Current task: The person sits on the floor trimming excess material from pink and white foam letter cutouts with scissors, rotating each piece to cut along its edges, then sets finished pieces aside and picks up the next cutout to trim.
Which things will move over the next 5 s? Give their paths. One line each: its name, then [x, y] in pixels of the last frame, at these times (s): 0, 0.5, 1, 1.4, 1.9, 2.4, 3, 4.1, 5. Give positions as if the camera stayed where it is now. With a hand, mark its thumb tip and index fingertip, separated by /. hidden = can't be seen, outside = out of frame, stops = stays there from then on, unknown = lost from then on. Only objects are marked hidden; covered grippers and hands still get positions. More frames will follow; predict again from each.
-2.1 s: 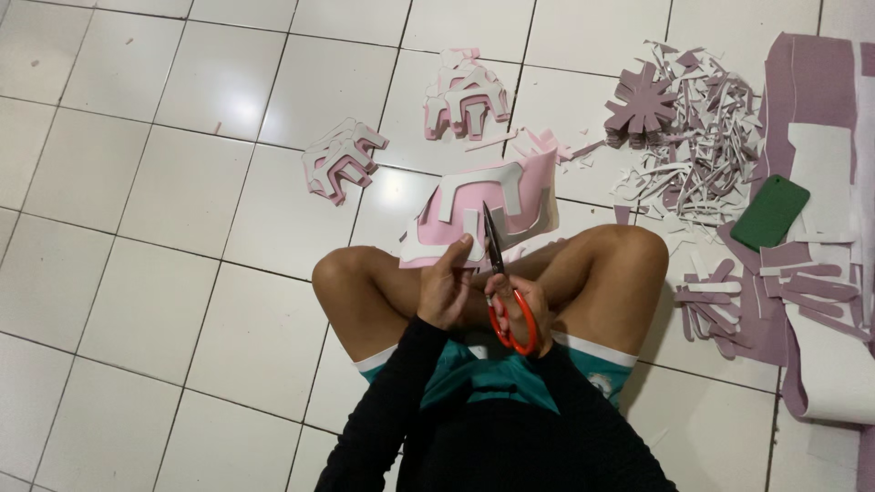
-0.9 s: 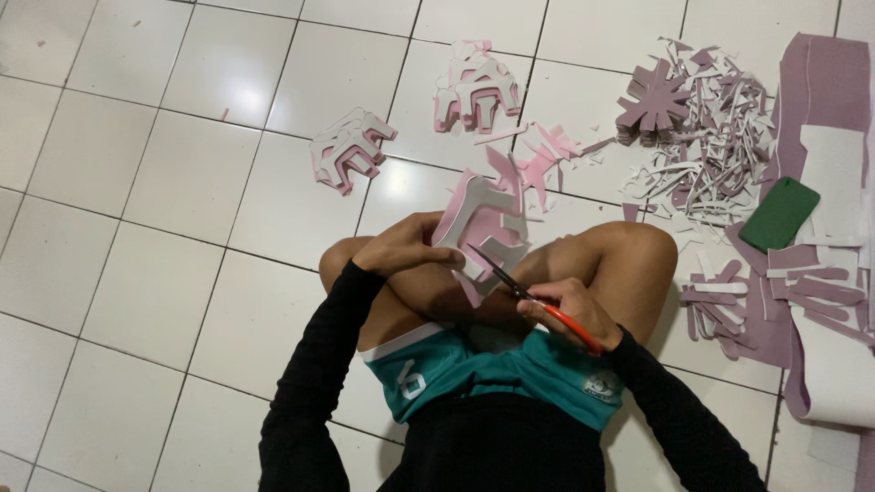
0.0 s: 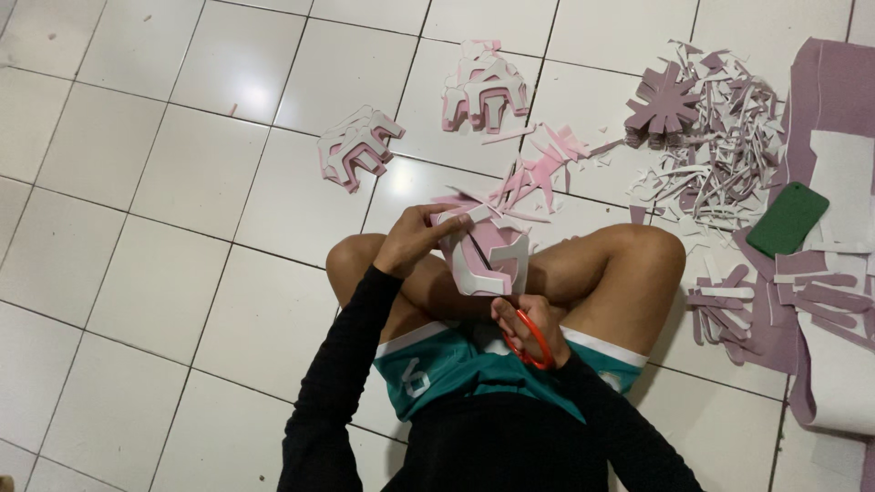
red-handled scissors: [514, 312] [485, 293] [478, 290] [491, 294] [505, 299] [498, 277] [525, 256] [534, 281] [540, 294]
pink foam sheet with white shapes: [495, 243] [421, 200] [417, 186] [440, 191] [444, 194] [428, 193] [512, 195] stops
pink and white U-shaped foam cutout: hidden [479, 236] [456, 232] [487, 254] [472, 274] [435, 303] [455, 269] [450, 197] [481, 237]
left hand: [458, 219]/[466, 211] [436, 242]/[437, 219] [413, 225]/[412, 202] [448, 237]/[440, 211] [437, 235]/[442, 213] [423, 245]/[434, 225] [428, 229]/[437, 222] [478, 239]/[469, 231] [478, 222]/[478, 202]
right hand: [500, 301]/[499, 322] [478, 293]/[464, 301] [473, 291]/[462, 299] [474, 278]/[478, 299] [490, 287]/[481, 298] [484, 279]/[490, 296] [519, 253]/[514, 273] [532, 284]/[511, 286] [521, 285]/[516, 302]

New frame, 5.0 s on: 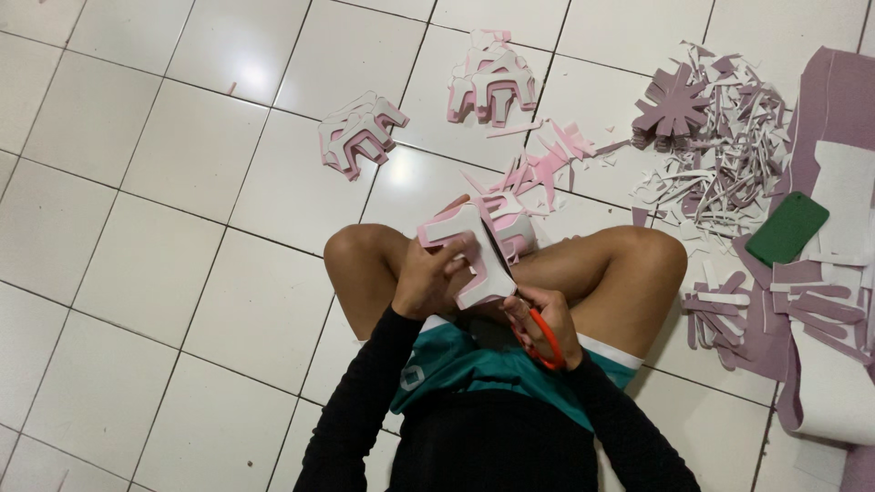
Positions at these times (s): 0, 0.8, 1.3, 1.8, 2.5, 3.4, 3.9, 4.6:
red-handled scissors: [526, 309] [529, 294] [522, 313] [555, 289] [509, 250] [490, 270] [492, 276] [506, 298]
pink foam sheet with white shapes: [510, 225] [510, 225] [510, 225] [519, 191] [528, 171] [490, 218] [490, 213] [440, 218]
pink and white U-shaped foam cutout: [473, 249] [464, 273] [347, 130] [357, 135] stops
pink and white U-shaped foam cutout: hidden hidden hidden hidden [444, 196] [439, 219] [435, 222] [443, 219]
left hand: [470, 239]/[472, 219] [466, 249]/[471, 225] [329, 152]/[316, 155] [519, 176]/[523, 184] [475, 192]/[467, 197] [458, 225]/[448, 235] [454, 234]/[443, 238] [460, 262]/[461, 246]
right hand: [509, 300]/[504, 315] [522, 297]/[521, 316] [522, 305]/[507, 318] [557, 285]/[538, 293] [503, 245]/[491, 251] [486, 268]/[479, 278] [485, 276]/[479, 277] [499, 302]/[490, 306]

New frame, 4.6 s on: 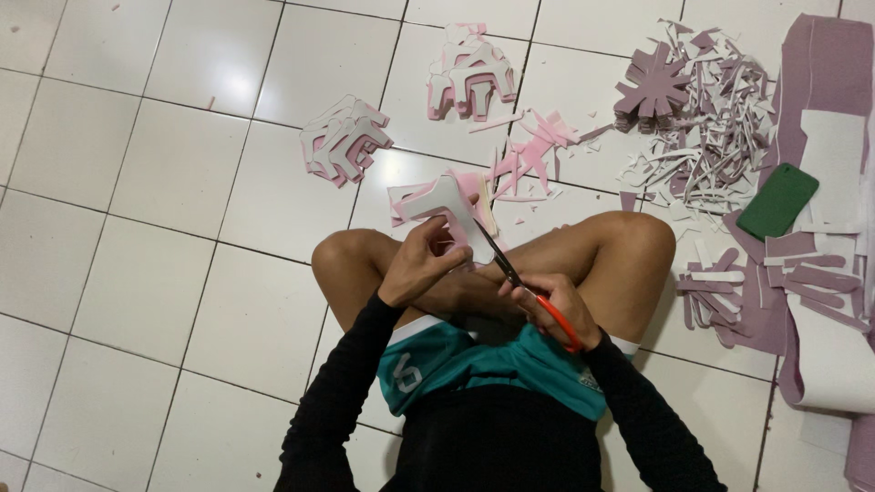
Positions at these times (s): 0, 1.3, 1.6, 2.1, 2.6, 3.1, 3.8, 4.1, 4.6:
red-handled scissors: [521, 287] [517, 294] [524, 293] [537, 288] [518, 302] [525, 281] [560, 244] [539, 242] [505, 271]
pink foam sheet with white shapes: [451, 200] [451, 200] [451, 200] [451, 200] [451, 200] [451, 169] [472, 211] [471, 201] [458, 193]
pink and white U-shaped foam cutout: [444, 209] [476, 266] [470, 273] [417, 216] [346, 152] stops
left hand: [468, 251]/[467, 234] [476, 238]/[474, 218] [478, 252]/[481, 230] [417, 216]/[411, 204] [416, 190]/[397, 190] [446, 189]/[442, 180] [449, 242]/[448, 230] [471, 225]/[474, 219] [468, 215]/[470, 207]
right hand: [514, 292]/[504, 297] [508, 288]/[506, 307] [522, 294]/[504, 300] [534, 285]/[519, 296] [518, 297]/[502, 310] [531, 274]/[508, 288] [520, 244]/[535, 235] [511, 243]/[523, 235] [504, 272]/[487, 273]

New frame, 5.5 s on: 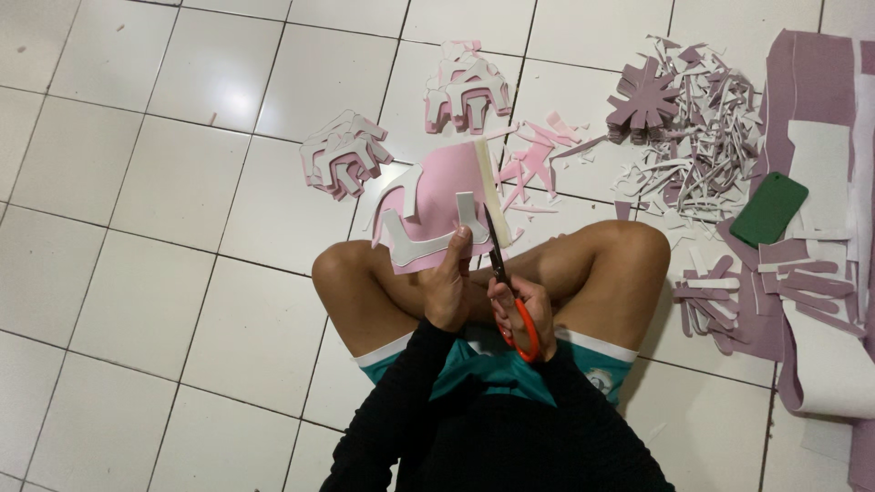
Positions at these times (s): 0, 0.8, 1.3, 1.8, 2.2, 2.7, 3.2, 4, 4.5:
red-handled scissors: [505, 287] [612, 319] [631, 403] [610, 434] [586, 423] [574, 437] [572, 432] [564, 462] [563, 445]
pink foam sheet with white shapes: [437, 209] [585, 191] [618, 319] [598, 342] [576, 341] [568, 361] [567, 354] [570, 369] [557, 351]
pink and white U-shaped foam cutout: hidden hidden hidden hidden hidden hidden hidden [549, 419] [571, 415]
left hand: [459, 233]/[461, 225] [576, 232]/[579, 222] [610, 334]/[617, 329] [579, 380]/[584, 370] [560, 374]/[566, 360] [541, 391]/[558, 347] [542, 370]/[548, 358] [551, 381]/[552, 369] [546, 387]/[546, 378]
right hand: [499, 285]/[489, 297] [615, 327]/[589, 317] [633, 404]/[610, 399] [610, 434]/[592, 439] [587, 424]/[571, 424] [573, 439]/[560, 442] [566, 432]/[565, 445] [557, 450]/[552, 462] [557, 443]/[547, 438]

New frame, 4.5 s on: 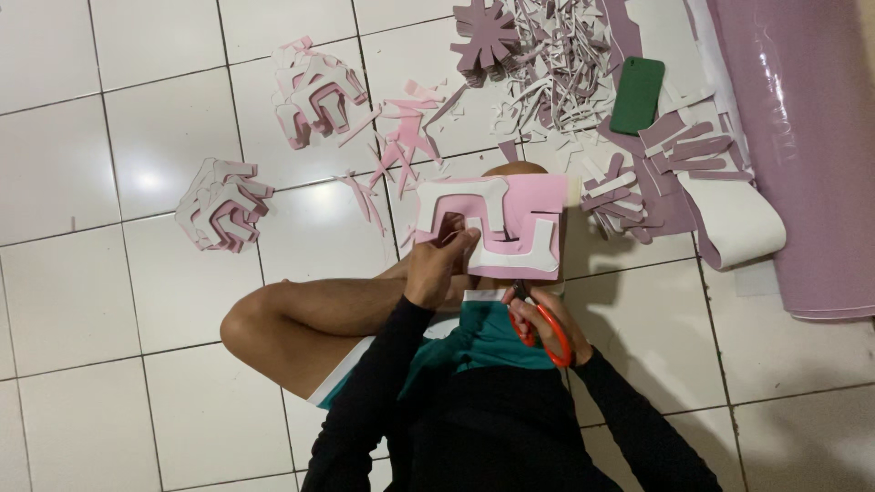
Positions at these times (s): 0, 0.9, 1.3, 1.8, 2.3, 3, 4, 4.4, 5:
red-handled scissors: [528, 303] [541, 318] [533, 307] [505, 291] [390, 311] [349, 337] [525, 145] [642, 109] [575, 24]
pink foam sheet with white shapes: [492, 212] [505, 230] [502, 236] [563, 134] stops
pink and white U-shaped foam cutout: [520, 256] [492, 301] [478, 321] [402, 237] [277, 283] [214, 321] [337, 52] outside outside
left hand: [473, 234]/[470, 225] [474, 253]/[470, 253] [472, 272]/[478, 250] [365, 243]/[369, 230] [307, 272]/[317, 288] [254, 311]/[263, 312] [407, 109]/[384, 84] [548, 54]/[495, 28] outside
right hand: [518, 303]/[507, 306] [526, 314]/[526, 335] [523, 308]/[532, 331] [490, 297]/[487, 295] [381, 314]/[381, 319] [330, 349]/[333, 339] [515, 152]/[493, 177] [644, 110]/[609, 150] [562, 6]/[556, 69]

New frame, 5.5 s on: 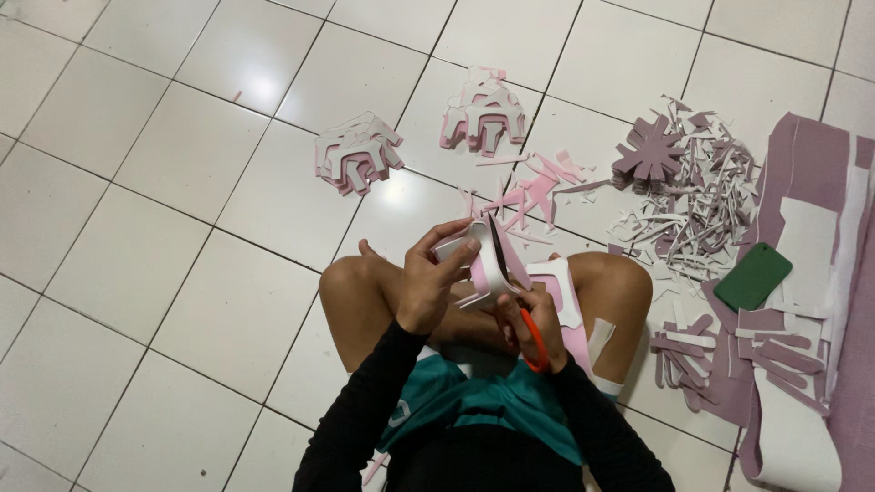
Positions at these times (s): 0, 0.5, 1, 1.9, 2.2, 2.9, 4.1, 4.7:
red-handled scissors: [517, 301] [521, 304] [478, 310] [482, 301] [480, 327] [610, 378] [471, 342] [489, 339]
pink foam sheet with white shapes: [565, 307] [565, 307] [565, 307] [565, 307] [565, 307] [550, 324] [421, 253] [424, 272]
pink and white U-shaped foam cutout: [481, 262] [460, 283] [394, 252] [384, 229] [334, 170] [370, 182] stops
left hand: [474, 248]/[474, 226] [466, 259]/[470, 227] [403, 264]/[397, 248] [348, 234]/[340, 230] [308, 184]/[303, 189] [575, 344]/[558, 340] [412, 278]/[416, 260] [436, 296]/[441, 280]
right hand: [503, 299]/[487, 304] [516, 307]/[505, 322] [455, 317]/[474, 289] [469, 301]/[467, 305] [465, 324]/[466, 338] [586, 378]/[594, 372] [460, 347]/[459, 350] [488, 340]/[477, 348]

